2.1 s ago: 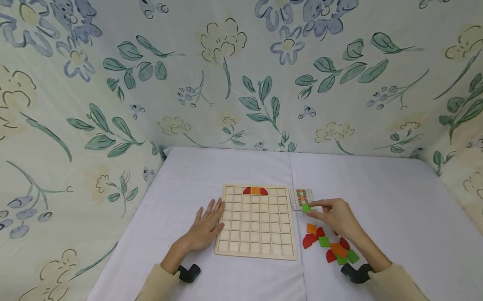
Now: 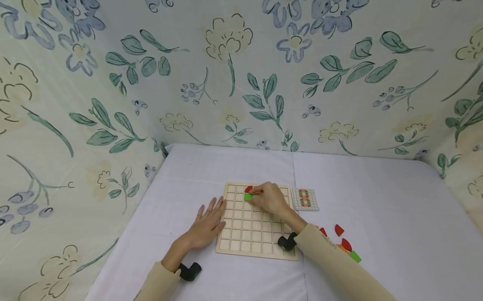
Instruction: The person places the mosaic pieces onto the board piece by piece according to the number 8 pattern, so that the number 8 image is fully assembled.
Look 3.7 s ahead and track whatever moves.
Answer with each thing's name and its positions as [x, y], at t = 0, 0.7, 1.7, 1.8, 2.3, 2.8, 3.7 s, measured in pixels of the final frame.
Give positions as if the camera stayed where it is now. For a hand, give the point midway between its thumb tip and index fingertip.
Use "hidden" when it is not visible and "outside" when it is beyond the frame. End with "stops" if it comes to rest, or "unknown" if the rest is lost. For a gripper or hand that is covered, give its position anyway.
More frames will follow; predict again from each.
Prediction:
right hand: [252, 198] [254, 194] [314, 208] [319, 213] [330, 230] [329, 237] [327, 232]

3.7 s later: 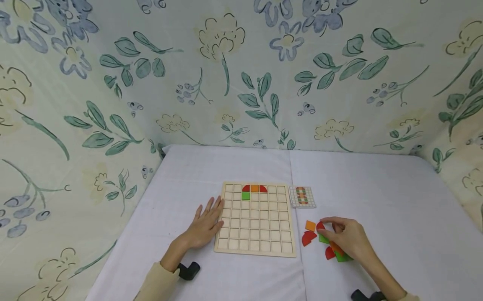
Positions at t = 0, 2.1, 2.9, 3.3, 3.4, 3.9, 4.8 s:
red quarter-circle tile: [320, 227] [317, 220] [267, 209] [250, 206] [248, 205] stops
right hand: [324, 228] [319, 222] [268, 212] [250, 210] [249, 209] stops

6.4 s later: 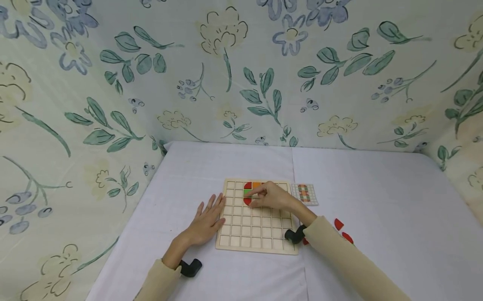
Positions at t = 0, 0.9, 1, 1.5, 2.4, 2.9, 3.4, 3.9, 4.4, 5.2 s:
orange square tile: [313, 223] [313, 223] [313, 223] [313, 223] [313, 223] [313, 223] [312, 222] [311, 222] [312, 222] [305, 214]
right hand: [251, 202] [313, 205] [321, 210] [333, 220] [322, 223] [318, 225] [316, 225] [316, 226] [316, 225] [310, 216]

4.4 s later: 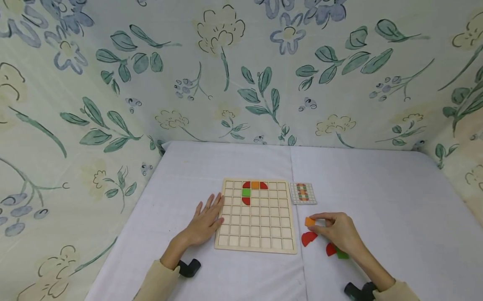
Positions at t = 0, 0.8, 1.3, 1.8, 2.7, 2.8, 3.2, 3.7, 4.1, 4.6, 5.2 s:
orange square tile: [310, 222] [304, 213] [286, 204] [267, 199] [255, 200] stops
right hand: [315, 224] [308, 216] [289, 205] [270, 201] [257, 203] [257, 203] [257, 203] [257, 203] [261, 198] [288, 198] [324, 215]

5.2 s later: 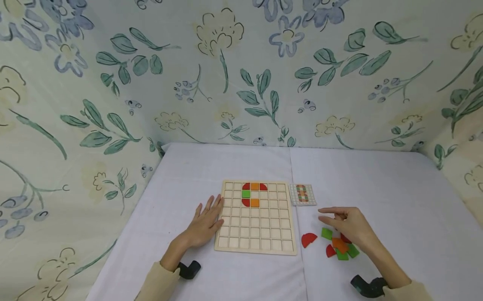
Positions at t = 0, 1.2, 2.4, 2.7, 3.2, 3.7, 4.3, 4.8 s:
right hand: [324, 216] [343, 227] [338, 222] stops

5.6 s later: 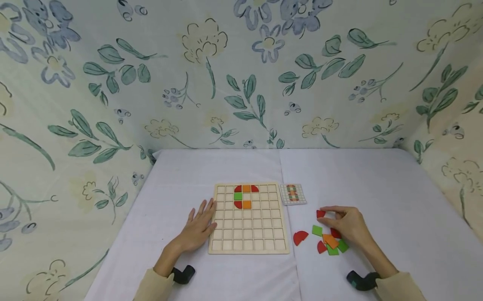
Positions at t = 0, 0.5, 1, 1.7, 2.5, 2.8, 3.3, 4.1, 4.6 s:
red quarter-circle tile: [321, 214] [320, 212] [319, 211] [319, 210] [317, 210] [307, 203] [274, 198] [256, 200] [255, 203]
right hand: [326, 216] [324, 215] [323, 212] [326, 212] [324, 211] [313, 205] [279, 201] [259, 203] [258, 205]

